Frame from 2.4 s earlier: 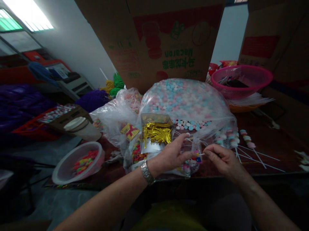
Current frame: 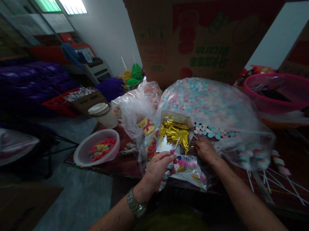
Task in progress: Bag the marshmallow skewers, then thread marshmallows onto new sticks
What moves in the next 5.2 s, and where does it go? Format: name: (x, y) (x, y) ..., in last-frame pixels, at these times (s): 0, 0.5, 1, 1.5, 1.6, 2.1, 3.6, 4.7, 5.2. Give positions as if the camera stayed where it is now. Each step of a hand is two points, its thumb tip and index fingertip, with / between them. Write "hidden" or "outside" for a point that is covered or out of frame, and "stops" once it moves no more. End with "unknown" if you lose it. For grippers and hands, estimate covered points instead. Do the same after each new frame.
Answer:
marshmallow skewer in printed wrapper: (167, 172) (175, 169) (177, 175) (181, 188) (181, 187) (191, 180) hidden hidden hidden
gold twist tie: (196, 141) (201, 139) (184, 153) (194, 172) (194, 170) (199, 158) hidden hidden hidden
left hand: (176, 156)/(176, 162) (182, 153)/(183, 158) (187, 159)/(188, 165) (191, 176)/(193, 171) (193, 172)/(192, 163) (168, 139)/(191, 155) (177, 161)/(176, 160) (199, 149)/(193, 147) (189, 142)/(193, 132)
right hand: (197, 146)/(195, 148) (202, 141)/(199, 140) (187, 157)/(187, 137) (192, 179)/(187, 180) (193, 173)/(192, 178) (196, 160)/(194, 169) (223, 191)/(222, 179) (200, 151)/(197, 149) (213, 147)/(208, 142)

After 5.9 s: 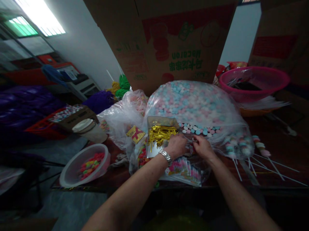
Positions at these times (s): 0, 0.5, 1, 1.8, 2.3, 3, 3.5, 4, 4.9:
pastel marshmallow skewer: (261, 147) (261, 147) (261, 147) (239, 155) (222, 167) (201, 164) (195, 165) (200, 165) (185, 178)
clear printed candy wrapper: (189, 145) (191, 144) (208, 164) (202, 152) (204, 161) (200, 163) (196, 166) (202, 166) (187, 175)
left hand: (188, 148)/(186, 144) (190, 143)/(190, 139) (206, 163)/(201, 161) (194, 152)/(192, 156) (199, 159)/(194, 160) (208, 175)/(200, 166) (199, 178)/(193, 165) (204, 172)/(198, 162) (198, 171)/(198, 176)
right hand: (195, 141)/(192, 137) (195, 140)/(195, 142) (213, 164)/(216, 173) (268, 175)/(260, 166) (257, 178)/(241, 171) (229, 169)/(223, 170) (226, 174)/(223, 179) (220, 172)/(220, 178) (214, 162)/(212, 147)

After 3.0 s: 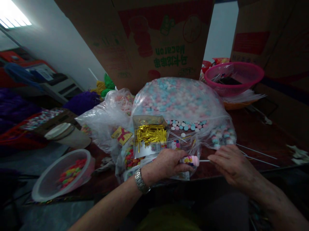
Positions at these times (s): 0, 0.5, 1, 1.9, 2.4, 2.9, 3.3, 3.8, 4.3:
pastel marshmallow skewer: (186, 160) (180, 162) (184, 161) (169, 176) (161, 185) (172, 178) (153, 169) (160, 168) (162, 170)
clear printed candy wrapper: (185, 160) (181, 162) (187, 162) (171, 173) (162, 183) (172, 176) (153, 168) (160, 166) (163, 169)
gold twist tie: hidden hidden hidden hidden hidden hidden (186, 137) (175, 143) (170, 158)
left hand: (192, 170)/(185, 163) (184, 174)/(179, 162) (189, 168)/(183, 159) (181, 168)/(182, 172) (175, 168)/(177, 177) (167, 177)/(169, 177) (159, 150)/(160, 156) (166, 150)/(168, 156) (170, 156)/(167, 168)
right hand: (211, 162)/(206, 164) (208, 167)/(206, 171) (202, 166)/(202, 172) (196, 157)/(194, 143) (183, 168)/(174, 162) (176, 169)/(182, 188) (188, 139)/(187, 141) (177, 146)/(179, 151) (170, 160)/(173, 164)

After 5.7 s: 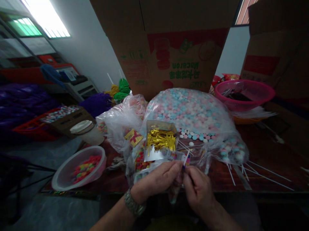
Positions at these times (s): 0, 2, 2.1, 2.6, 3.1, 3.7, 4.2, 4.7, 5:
pastel marshmallow skewer: hidden hidden hidden hidden hidden hidden hidden (250, 146) (242, 146)
clear printed candy wrapper: hidden hidden (185, 157) (188, 150) (188, 148) (204, 157) (211, 164) (220, 167) (215, 156)
left hand: (180, 158)/(187, 172) (176, 156)/(175, 155) (183, 156)/(182, 155) (186, 147)/(185, 148) (185, 146)/(184, 146) (200, 158)/(197, 158) (208, 167)/(204, 169) (216, 166)/(212, 167) (208, 157)/(208, 160)

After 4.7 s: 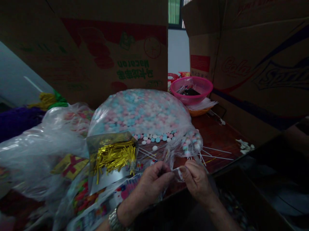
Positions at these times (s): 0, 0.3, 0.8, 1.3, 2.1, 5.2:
pastel marshmallow skewer: (197, 142) (198, 140) (204, 143) (180, 169) (160, 180) hidden
clear printed candy wrapper: (175, 175) (168, 164) (155, 165) (149, 176) (146, 183) hidden
left hand: (171, 174)/(169, 175) (161, 168)/(162, 171) (143, 172)/(147, 169) (137, 181)/(143, 176) (142, 181)/(146, 177) unknown
right hand: (186, 163)/(189, 176) (198, 143)/(201, 148) (218, 153)/(215, 149) (213, 175)/(202, 172) (191, 176)/(183, 174) unknown

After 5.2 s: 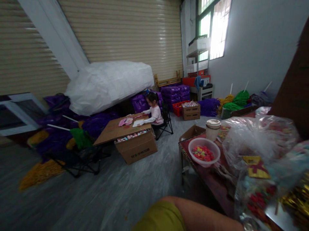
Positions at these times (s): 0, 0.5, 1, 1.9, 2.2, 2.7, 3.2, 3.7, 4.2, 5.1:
pastel marshmallow skewer: hidden hidden outside outside outside (278, 225) (286, 229) outside outside (304, 228)
clear printed candy wrapper: hidden hidden outside outside outside (280, 224) (288, 227) (297, 230) (298, 229) (306, 226)

